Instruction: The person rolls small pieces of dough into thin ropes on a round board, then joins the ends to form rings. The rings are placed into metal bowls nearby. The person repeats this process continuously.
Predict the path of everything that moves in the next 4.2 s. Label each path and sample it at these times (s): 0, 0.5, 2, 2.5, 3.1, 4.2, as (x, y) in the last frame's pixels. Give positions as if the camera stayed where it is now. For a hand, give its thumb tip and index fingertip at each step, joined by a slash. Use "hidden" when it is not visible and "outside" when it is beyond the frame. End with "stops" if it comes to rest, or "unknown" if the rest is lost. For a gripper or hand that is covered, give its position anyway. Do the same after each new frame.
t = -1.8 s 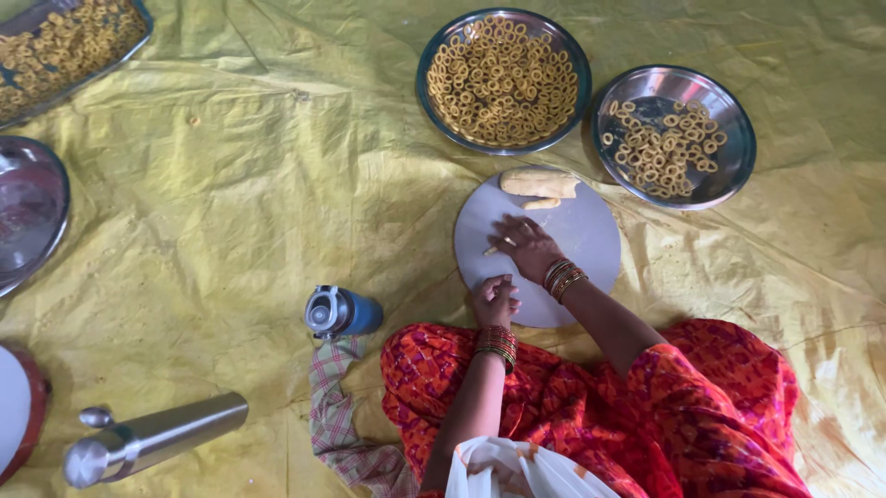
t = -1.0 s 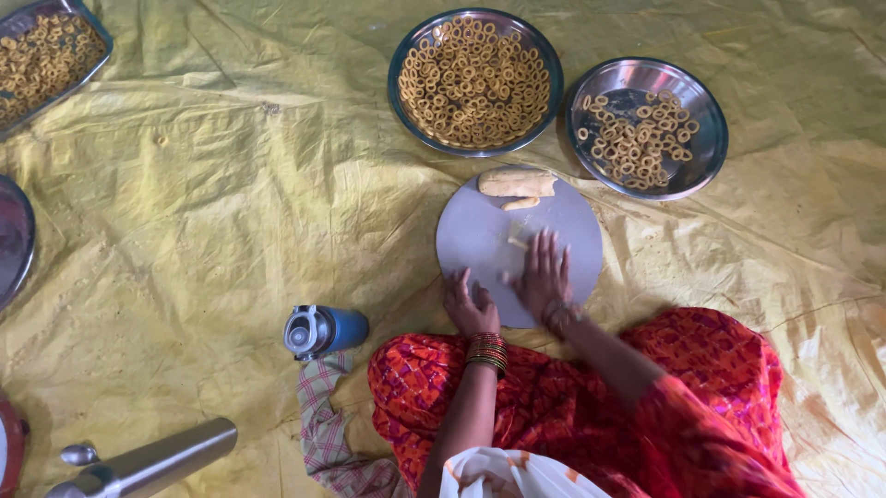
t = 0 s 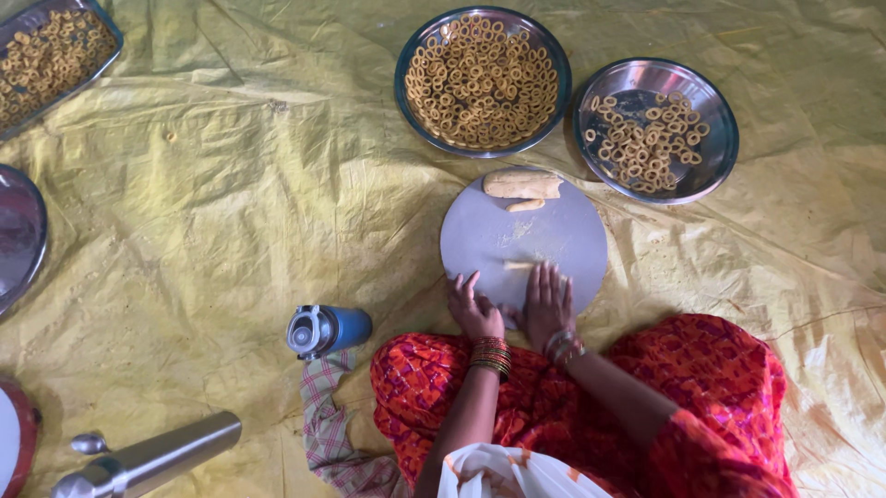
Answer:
left hand: (480, 299)/(476, 274) (474, 293)/(462, 271) (446, 289)/(448, 277) (449, 288)/(448, 278) stops
right hand: (504, 305)/(540, 266) (507, 307)/(538, 264) (481, 255)/(511, 219) (494, 288)/(517, 244) (506, 309)/(530, 265) (529, 313)/(562, 270)

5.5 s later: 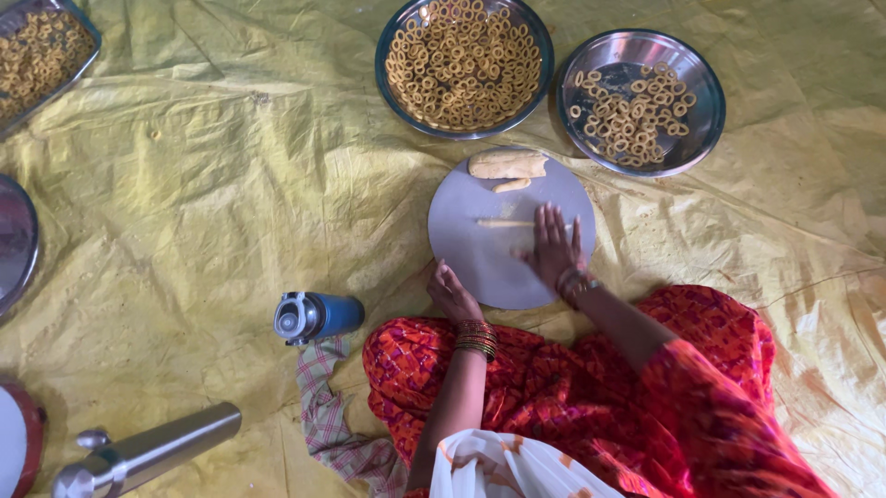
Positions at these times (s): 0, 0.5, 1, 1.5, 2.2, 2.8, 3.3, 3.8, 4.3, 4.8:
thin rolled dough rope: (525, 224) (523, 250) (519, 255) (521, 233) (520, 231) (519, 227) (525, 228) (524, 229) (520, 230) (514, 251)
left hand: (445, 268)/(440, 262) (444, 267)/(441, 262) (443, 267)/(440, 263) (442, 266)/(442, 260) (431, 269)/(435, 259) (436, 269)/(442, 257) (457, 266)/(439, 237) (445, 246)/(440, 221) (441, 242)/(437, 218) (447, 257)/(435, 212)
right hand: (513, 251)/(542, 208) (517, 299)/(539, 251) (501, 293)/(526, 246) (474, 242)/(502, 200) (457, 240)/(475, 201) (453, 243)/(468, 199) (464, 240)/(483, 197) (468, 243)/(487, 199) (464, 249)/(484, 203) (471, 284)/(490, 236)

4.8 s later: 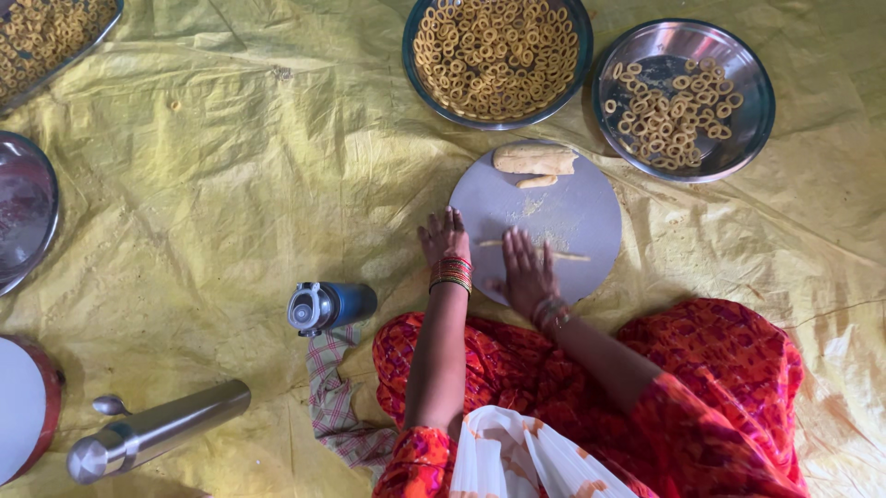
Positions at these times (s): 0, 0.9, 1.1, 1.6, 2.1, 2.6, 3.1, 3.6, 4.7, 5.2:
thin rolled dough rope: (533, 249) (536, 251) (542, 239) (543, 251) (543, 255) (553, 237) (544, 242) stops
left hand: (463, 249)/(453, 201) (469, 269)/(454, 207) (470, 271)/(456, 207) (460, 248)/(454, 204) (469, 270)/(452, 207) (449, 236)/(459, 209) stops
right hand: (486, 280)/(509, 232) (489, 291)/(520, 244) (501, 262)/(533, 221) (509, 283)/(541, 242) (513, 300)/(543, 254) (481, 246)/(509, 202) (472, 267)/(491, 217) (485, 249)/(515, 204) (482, 248)/(512, 202) (489, 264)/(519, 217)

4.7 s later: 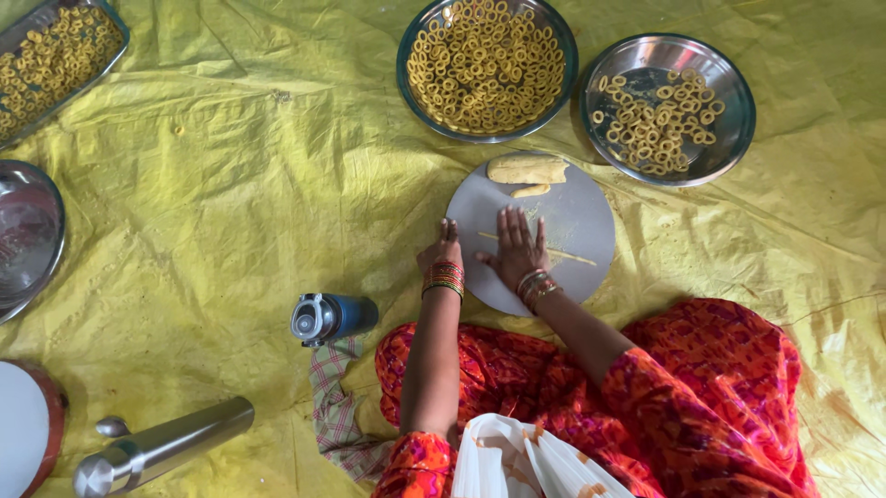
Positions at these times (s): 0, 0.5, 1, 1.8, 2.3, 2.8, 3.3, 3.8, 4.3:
thin rolled dough rope: (537, 248) (537, 250) (534, 272) (533, 245) (533, 248) (536, 245) (539, 239) (542, 235) (536, 248)
left hand: (446, 246)/(449, 217) (448, 252)/(448, 219) (447, 245)/(451, 216) (469, 261)/(450, 220) (466, 268)/(451, 220) (469, 259)/(451, 219) (449, 247)/(452, 219) stops
right hand: (477, 256)/(504, 210) (485, 271)/(511, 225) (477, 320)/(493, 269) (470, 265)/(489, 217) (470, 279)/(486, 224) (471, 267)/(491, 217) (478, 252)/(506, 204) (487, 246)/(519, 204) (499, 276)/(529, 233)

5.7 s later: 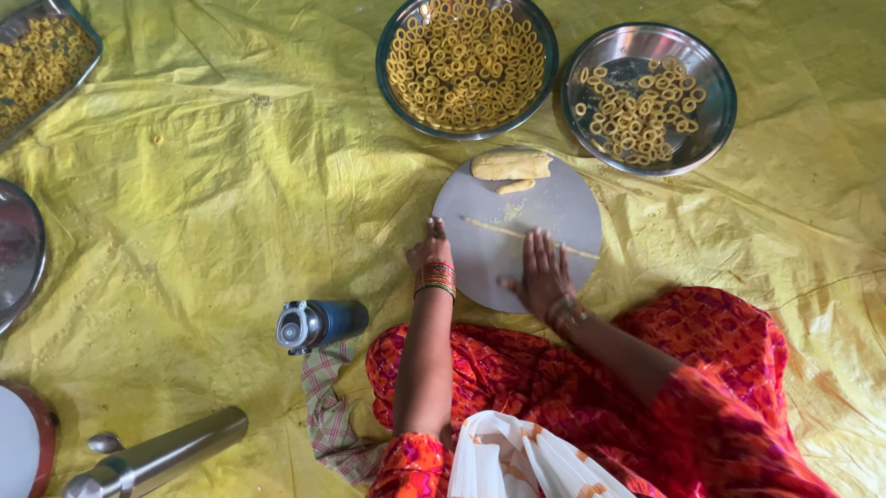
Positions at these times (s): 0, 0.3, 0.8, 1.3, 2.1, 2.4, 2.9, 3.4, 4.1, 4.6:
thin rolled dough rope: (529, 237) (527, 239) (529, 243) (520, 256) (512, 261) (498, 253) (500, 229) (499, 231) (498, 238) (505, 215)
left hand: (435, 245)/(435, 216) (435, 249)/(436, 219) (435, 247)/(434, 219) (429, 253)/(430, 219) (444, 228)/(449, 224) (423, 237)/(428, 224) (457, 280)/(449, 270) (452, 266)/(445, 261) stops
right hand: (499, 275)/(531, 231) (518, 264)/(551, 225) (519, 275)/(550, 235) (539, 314)/(544, 272) (588, 265)/(588, 247) (562, 269)/(573, 236) (506, 250)/(541, 208) (499, 243)/(536, 203) (485, 283)/(514, 235) (512, 269)/(541, 221)

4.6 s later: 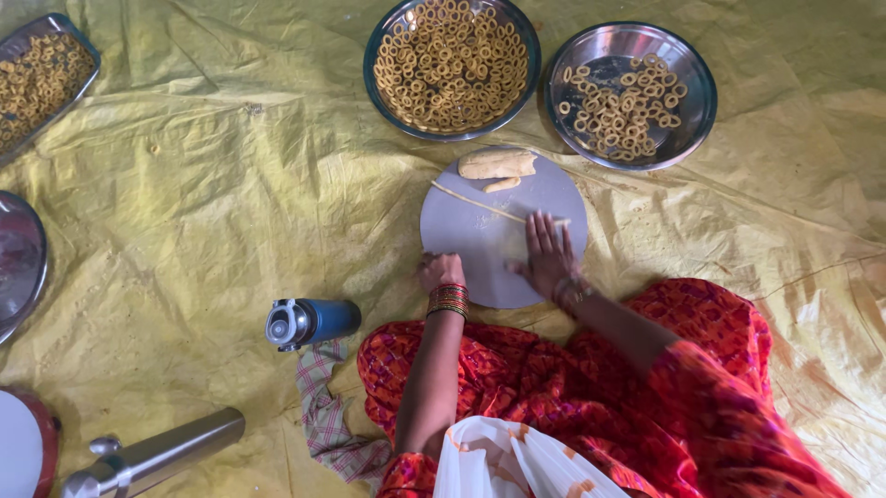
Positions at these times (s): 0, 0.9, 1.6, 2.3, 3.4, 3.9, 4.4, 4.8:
thin rolled dough rope: (498, 212) (496, 234) (501, 223) (495, 250) (503, 216) (505, 226) stops
left hand: (446, 262)/(441, 262) (445, 264)/(439, 262) (444, 259)/(442, 260) (444, 269)/(443, 267) (439, 261)/(437, 261) (439, 266)/(439, 263) (433, 208)/(437, 206) (433, 220)/(435, 206)
right hand: (506, 264)/(533, 216) (522, 240)/(554, 201) (526, 263)/(557, 223) (528, 297)/(552, 250) (547, 246)/(581, 206) (592, 277)/(616, 238) (609, 258)/(612, 241) (603, 259)/(604, 244)

